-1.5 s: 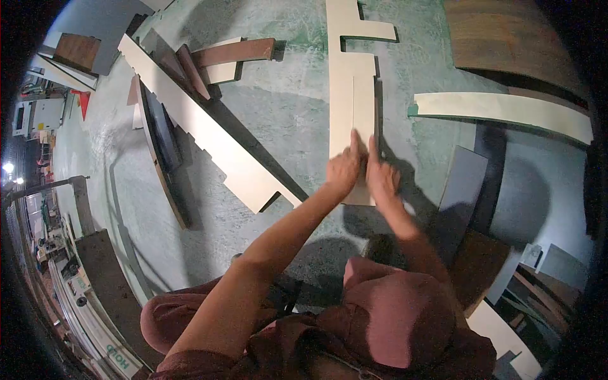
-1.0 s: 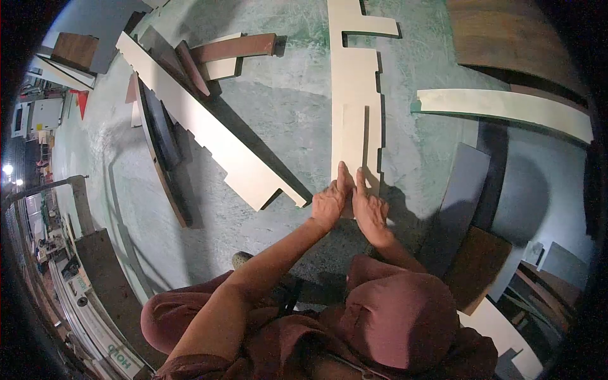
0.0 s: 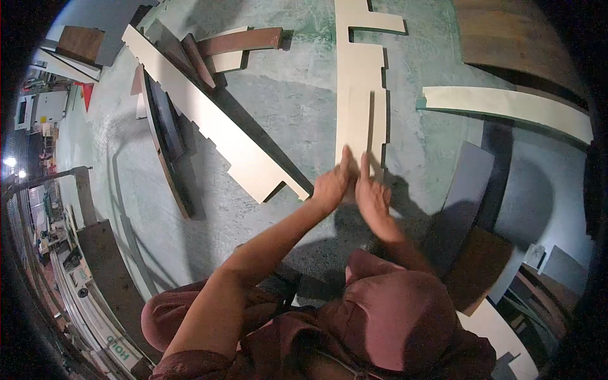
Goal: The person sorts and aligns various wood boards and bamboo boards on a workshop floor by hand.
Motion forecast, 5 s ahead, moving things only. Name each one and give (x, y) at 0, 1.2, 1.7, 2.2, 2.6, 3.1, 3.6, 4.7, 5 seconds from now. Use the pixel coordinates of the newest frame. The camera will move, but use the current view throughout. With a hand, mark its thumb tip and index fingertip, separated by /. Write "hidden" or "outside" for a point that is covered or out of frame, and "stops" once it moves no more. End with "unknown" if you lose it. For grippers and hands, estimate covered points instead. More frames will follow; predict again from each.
short cream rectangular board with green edges: (359, 141) (347, 20) (345, 21) (350, 84) (361, 43) (362, 9) (358, 68) (398, 32) (396, 54)
left hand: (349, 176)/(342, 146) (346, 37)/(336, 21) (340, 41)/(337, 23) (354, 112)/(342, 88) (364, 63)/(352, 43) (360, 22)/(352, 11) (358, 96)/(348, 72) (391, 45)/(388, 29) (387, 75)/(381, 63)
right hand: (360, 178)/(368, 154) (358, 39)/(360, 21) (354, 40)/(357, 22) (366, 116)/(365, 89) (374, 70)/(374, 48) (374, 23)/(373, 9) (373, 99)/(374, 76) (402, 55)/(408, 38) (393, 88)/(402, 69)

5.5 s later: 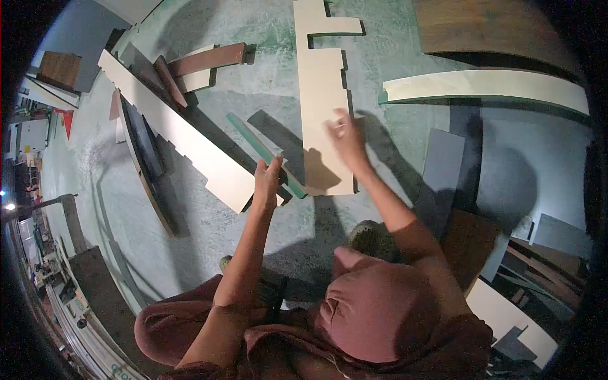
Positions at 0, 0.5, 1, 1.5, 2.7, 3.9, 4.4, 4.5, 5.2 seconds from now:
short cream rectangular board with green edges: (266, 155) (293, 155) (290, 155) (253, 142) (303, 157) (239, 106) (231, 136) (208, 147) (204, 171)
cream cut-out board with a side arm: (323, 90) (322, 96) (317, 94) (421, 217) (401, 196) stops
long cream board with notched edge: (176, 131) (176, 131) (176, 131) (176, 131) (176, 131) (176, 131) (158, 114) (160, 114) (154, 114)
left hand: (283, 155)/(282, 160) (305, 162)/(302, 160) (299, 165)/(298, 163) (262, 143)/(263, 146) (317, 175)/(305, 163) (203, 169)/(187, 160) (150, 131)/(154, 138) (153, 125)/(159, 131) (146, 128)/(163, 135)
right hand: (325, 126)/(336, 113) (330, 114)/(349, 111) (328, 109)/(340, 109) (431, 283)/(443, 273) (420, 238)/(426, 227) (234, 105)/(243, 106) (226, 131)/(243, 132) (201, 143)/(220, 142) (206, 171)/(218, 173)

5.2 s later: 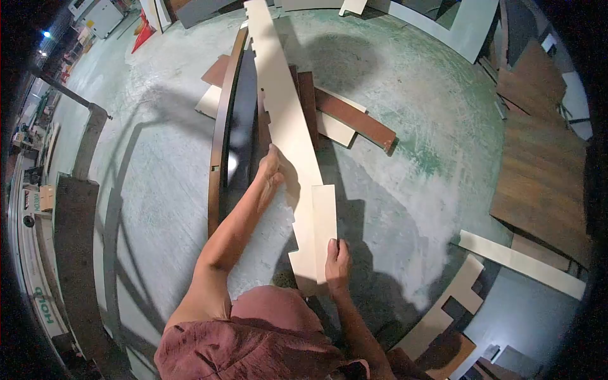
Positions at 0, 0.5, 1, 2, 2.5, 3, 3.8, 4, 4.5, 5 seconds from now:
short cream rectangular board with green edges: (325, 236) (388, 264) (396, 265) (389, 251) (393, 254) (420, 198) (389, 234) (393, 223) (431, 149) (435, 166)
long cream board with notched edge: (288, 133) (405, 146) (423, 175) (414, 186) stops
left hand: (275, 143)/(280, 160) (382, 160)/(386, 171) (402, 177)/(402, 191) (368, 278)/(374, 263) (365, 277)/(379, 258) (366, 268)/(378, 247) (376, 252)/(387, 230) (378, 241)/(390, 222) (420, 161)/(427, 149) (416, 172)/(412, 158)
right hand: (334, 241)/(335, 244) (385, 280)/(384, 279) (397, 275)/(388, 277) (390, 257)/(398, 260) (378, 269)/(394, 259) (406, 211)/(421, 200) (374, 255)/(390, 243) (380, 243)/(396, 229) (426, 164)/(432, 151) (426, 173)/(439, 169)

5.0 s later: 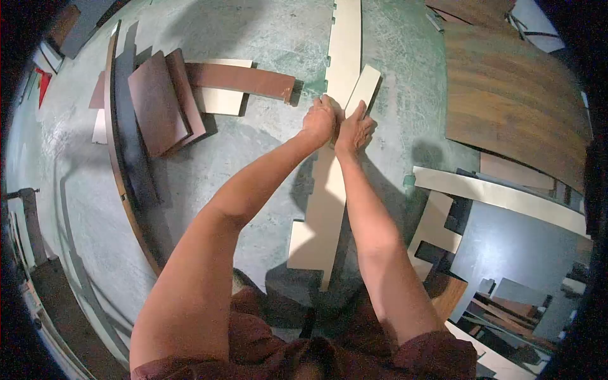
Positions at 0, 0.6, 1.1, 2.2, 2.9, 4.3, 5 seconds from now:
short cream rectangular board with green edges: (358, 101) (351, 116) (349, 105) (348, 12) outside (355, 32) outside
long cream board with notched edge: (336, 133) (335, 134) (307, 146) stops
left hand: (333, 116)/(323, 101) (326, 115)/(324, 102) (340, 115)/(338, 92) (341, 29)/(336, 13) outside (348, 51)/(351, 32) outside
right hand: (348, 113)/(365, 104) (337, 139)/(350, 119) (337, 143)/(346, 106) (354, 28)/(353, 12) outside (362, 46)/(360, 32) outside

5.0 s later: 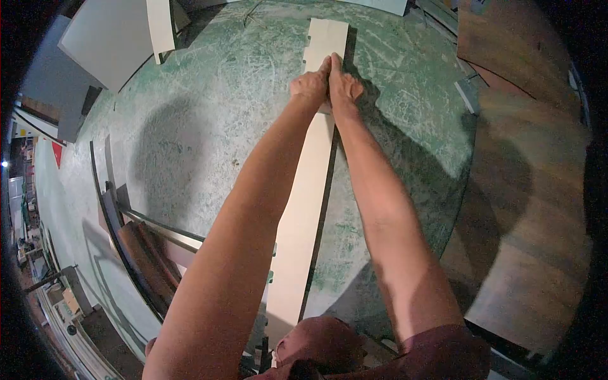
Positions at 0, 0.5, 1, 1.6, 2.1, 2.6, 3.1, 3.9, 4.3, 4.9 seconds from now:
short cream rectangular board with green edges: (333, 59) (322, 108) (279, 289) (288, 205) (311, 83) (317, 71) (306, 219) (303, 223) (323, 105) (327, 58)
left hand: (323, 82)/(329, 57) (309, 138)/(314, 107) (271, 308)/(270, 293) (281, 233)/(281, 208) (303, 106)/(306, 81) (311, 91)/(313, 66) (294, 246)/(296, 222) (293, 252)/(297, 229) (313, 132)/(318, 103) (320, 86)/(322, 59)
right hand: (332, 59)/(336, 74) (324, 129)/(327, 105) (284, 306)/(282, 293) (294, 223)/(295, 203) (308, 82)/(321, 101) (315, 70)/(321, 87) (310, 240)/(314, 218) (310, 245)/(315, 223) (325, 105)/(332, 117) (331, 59)/(336, 57)

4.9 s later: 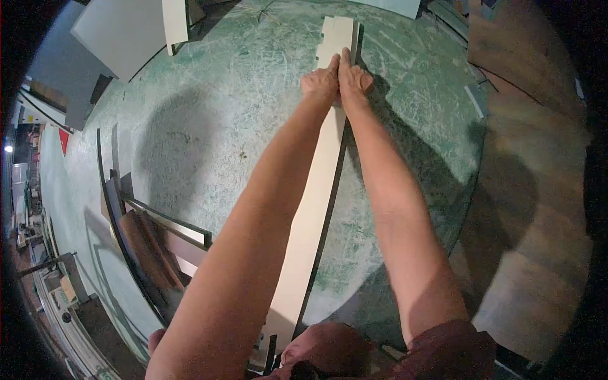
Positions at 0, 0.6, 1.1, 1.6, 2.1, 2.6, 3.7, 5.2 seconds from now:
short cream rectangular board with green edges: (340, 55) (311, 175) (282, 300) (301, 203) (324, 75) (326, 78) (281, 302) (290, 326)
left hand: (332, 82)/(335, 55) (298, 207)/(303, 179) (278, 318)/(276, 306) (290, 234)/(296, 208) (318, 97)/(322, 71) (321, 102)/(323, 76) (274, 318)/(271, 300) (281, 337)/(283, 326)
right hand: (344, 56)/(349, 55) (316, 195)/(320, 169) (284, 316)/(288, 302) (313, 224)/(311, 198) (326, 73)/(336, 87) (332, 91)/(337, 68) (276, 311)/(299, 305) (285, 337)/(294, 329)

